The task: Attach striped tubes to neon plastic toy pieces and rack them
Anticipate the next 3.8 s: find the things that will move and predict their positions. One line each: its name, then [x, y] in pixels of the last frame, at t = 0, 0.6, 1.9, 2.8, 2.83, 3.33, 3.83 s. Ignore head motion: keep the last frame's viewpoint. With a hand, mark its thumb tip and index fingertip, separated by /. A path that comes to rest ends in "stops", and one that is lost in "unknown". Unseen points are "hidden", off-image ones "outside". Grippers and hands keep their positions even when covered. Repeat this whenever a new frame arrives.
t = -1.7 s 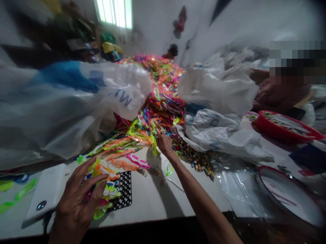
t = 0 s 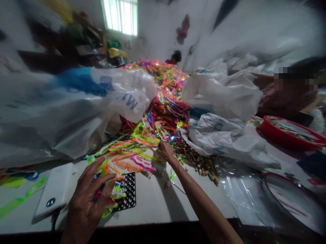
neon orange plastic toy piece: [152, 142] [151, 160] [151, 160] [137, 157] [137, 157] [136, 170] hidden
left hand: [111, 183]/[116, 177] [113, 182]/[116, 178] [117, 185]/[117, 169] [114, 179]/[120, 164] stops
right hand: [161, 150]/[160, 148] [146, 176]/[145, 179] [146, 173]/[143, 173] [140, 173]/[139, 173] [140, 173]/[140, 173] [141, 185]/[142, 188] unknown

